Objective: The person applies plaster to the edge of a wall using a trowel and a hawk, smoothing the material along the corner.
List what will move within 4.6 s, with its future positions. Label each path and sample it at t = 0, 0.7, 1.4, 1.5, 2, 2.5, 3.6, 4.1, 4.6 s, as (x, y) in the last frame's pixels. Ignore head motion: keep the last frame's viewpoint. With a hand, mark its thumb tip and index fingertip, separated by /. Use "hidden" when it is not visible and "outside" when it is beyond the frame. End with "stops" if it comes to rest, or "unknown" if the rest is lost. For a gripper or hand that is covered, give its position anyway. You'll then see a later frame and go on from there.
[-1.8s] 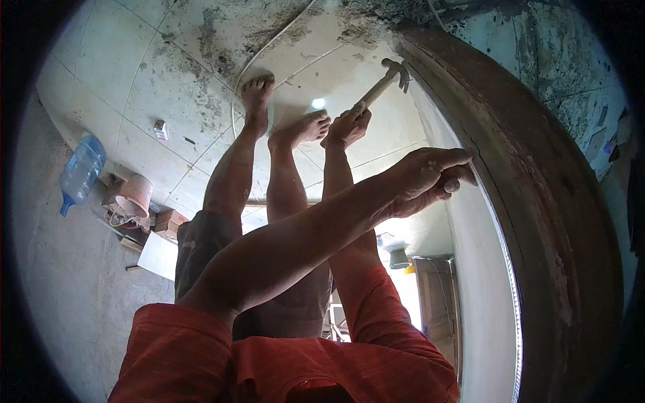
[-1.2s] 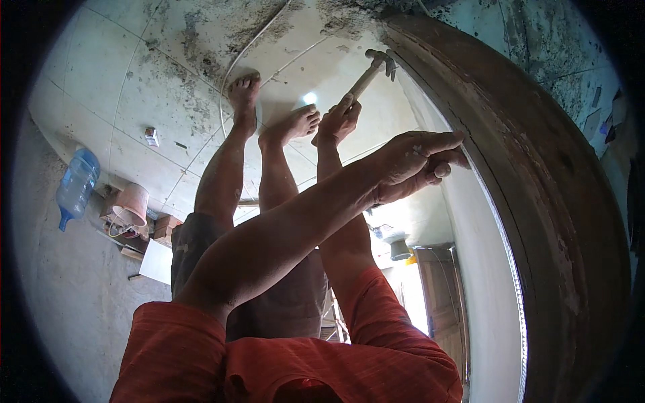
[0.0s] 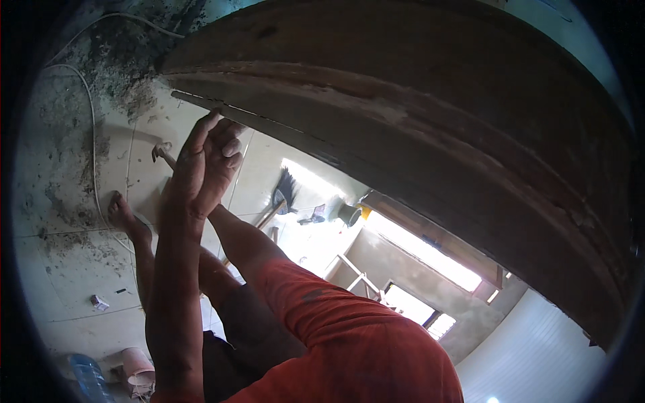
claw hammer with wooden handle: (168, 159) (142, 152) (156, 169) stops
long thin wooden strip: (328, 154) hidden hidden hidden hidden hidden hidden hidden (544, 316)
left hand: (211, 115)/(226, 114) (140, 222)/(145, 205) unknown
right hand: (178, 173)/(187, 168) (157, 168)/(158, 163) unknown

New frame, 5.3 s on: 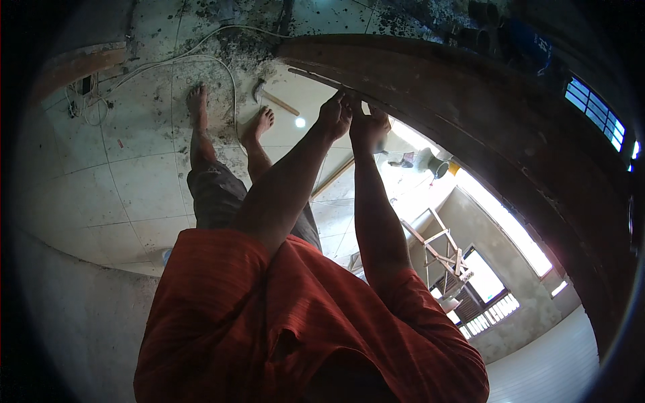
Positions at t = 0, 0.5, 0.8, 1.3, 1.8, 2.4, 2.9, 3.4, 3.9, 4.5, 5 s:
long thin wooden strip: (428, 138) (456, 151) (491, 173) (564, 246) (572, 303) (572, 274) (574, 253) (496, 385) hidden hidden hidden
left hand: (342, 89)/(350, 86) (342, 93)/(352, 92) (342, 99)/(352, 91) (331, 94)/(343, 93) (352, 108)/(368, 109) (343, 123)/(342, 102) (452, 233)/(470, 216) (425, 297)/(450, 289) unknown
right hand: (356, 99)/(367, 94) (354, 103)/(366, 98) (343, 105)/(353, 104) (351, 106)/(353, 97) (364, 118)/(371, 114) (336, 126)/(347, 118) (329, 124)/(332, 117) (310, 157)/(324, 144) (244, 190)/(252, 179) (225, 208)/(228, 200) (227, 239)/(227, 235)

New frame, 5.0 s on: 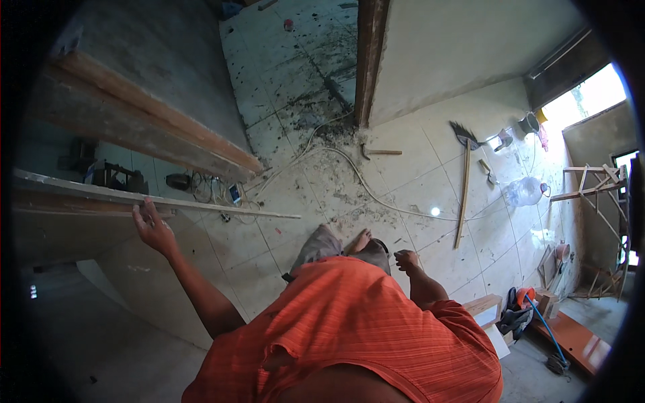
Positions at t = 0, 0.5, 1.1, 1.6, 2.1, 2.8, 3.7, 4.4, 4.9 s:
long thin wooden strip: (126, 197) (109, 189) (125, 131) (120, 128) (93, 139) outside stops
left hand: (148, 200)/(139, 204) (151, 207)/(144, 206) (175, 184)/(168, 185) (177, 183)/(168, 184) (172, 186)/(162, 189) (174, 235)/(171, 239) (340, 208)/(342, 209) (446, 135)/(444, 133) (405, 214)/(404, 219)
right hand: (393, 253)/(394, 254) (364, 234)/(363, 235) (338, 211)/(341, 210) (344, 211)/(342, 203) (353, 239)/(356, 237) (358, 251)/(359, 248) (438, 253)/(438, 247) (498, 210)/(496, 209) (491, 183)/(488, 183)

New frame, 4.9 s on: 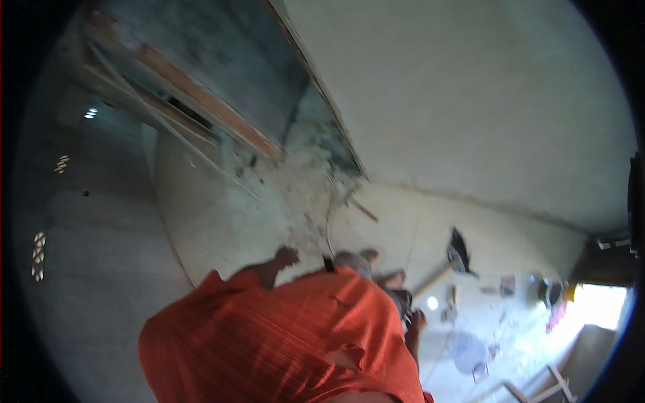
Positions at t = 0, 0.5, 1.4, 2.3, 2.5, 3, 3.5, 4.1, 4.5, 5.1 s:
plaster-coated pointed trowel: (450, 307) (450, 307) (450, 307) (450, 307) (450, 307) (450, 307) (450, 307) (457, 311) (471, 312) (472, 285)
dark bucket of plaster with wire handle: (549, 292) (549, 292) (549, 292) (549, 292) (549, 292) (549, 292) (556, 294) (564, 295) (568, 287) (582, 287)
left hand: (318, 257)/(316, 260) (375, 232)/(372, 237) (395, 210)/(392, 214) (449, 217)/(447, 216) (473, 226)/(471, 223) (553, 272)/(553, 271) (537, 301)/(533, 300) (571, 284)/(565, 277) (577, 269)/(575, 270) (587, 285)/(585, 293)
right hand: (426, 315)/(426, 313) (428, 274)/(434, 267) (451, 228)/(452, 224) (435, 324)/(433, 330) (452, 325)/(449, 325) (521, 348)/(518, 345) (464, 302)/(459, 299) (477, 302)/(475, 306) (480, 307)/(474, 306) (488, 275)/(481, 268)

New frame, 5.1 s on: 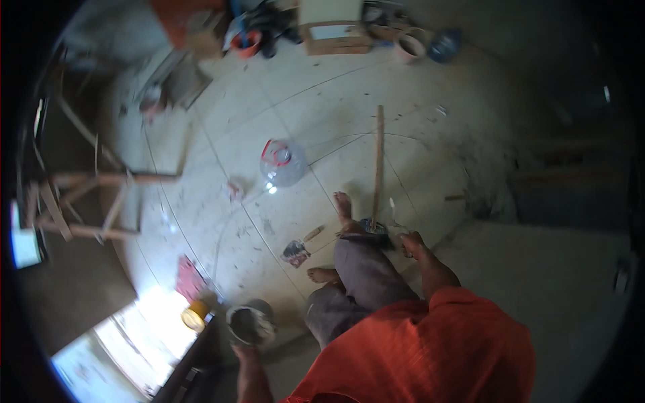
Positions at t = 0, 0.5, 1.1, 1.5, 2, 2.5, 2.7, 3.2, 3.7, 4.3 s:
plaster-coated pointed trowel: (394, 217) (484, 197) (517, 139) (500, 182) (483, 165) (569, 188) (598, 188) (596, 179) (538, 142) (493, 95)
dark bucket of plaster with wire handle: (251, 323) (333, 252) (412, 104) (455, 77) (487, 58) (522, 80) hidden hidden hidden (551, 136)
left hand: (249, 331)/(241, 324) (242, 272)/(241, 270) (401, 102)/(394, 106) (444, 60)/(437, 62) (480, 57)/(475, 57) (519, 76)/(514, 76) (528, 87)/(524, 86) (544, 117)/(540, 115) (548, 135)/(545, 132) (555, 138)/(552, 134)
right hand: (393, 237)/(396, 236) (460, 218)/(459, 222) (506, 154)/(503, 158) (489, 178)/(482, 182) (477, 158)/(472, 160) (554, 174)/(556, 180) (587, 182)/(583, 187) (586, 181)/(582, 177) (534, 137)/(533, 141) (492, 86)/(490, 94)

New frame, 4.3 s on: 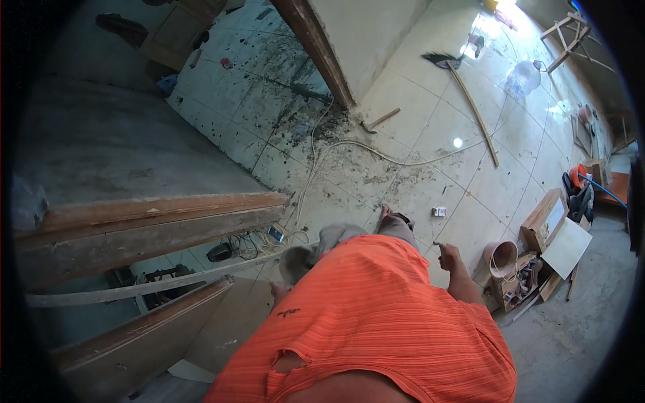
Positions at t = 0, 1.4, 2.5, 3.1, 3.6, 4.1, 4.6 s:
plaster-coated pointed trowel: (436, 243) (378, 171) (347, 93) (343, 87) (349, 86) (339, 70) (340, 78)
dark bucket of plaster with wire handle: (296, 264) (346, 121) (402, 125) stops
left hand: (268, 278)/(278, 281) (330, 128)/(330, 133) (286, 141)/(287, 135) (296, 129)/(296, 126) stops
right hand: (439, 258)/(437, 245) (380, 180)/(382, 180) (348, 103)/(347, 104) (343, 98)/(343, 99) (348, 96)/(350, 97) (339, 83)/(342, 82) (342, 90)/(343, 89)

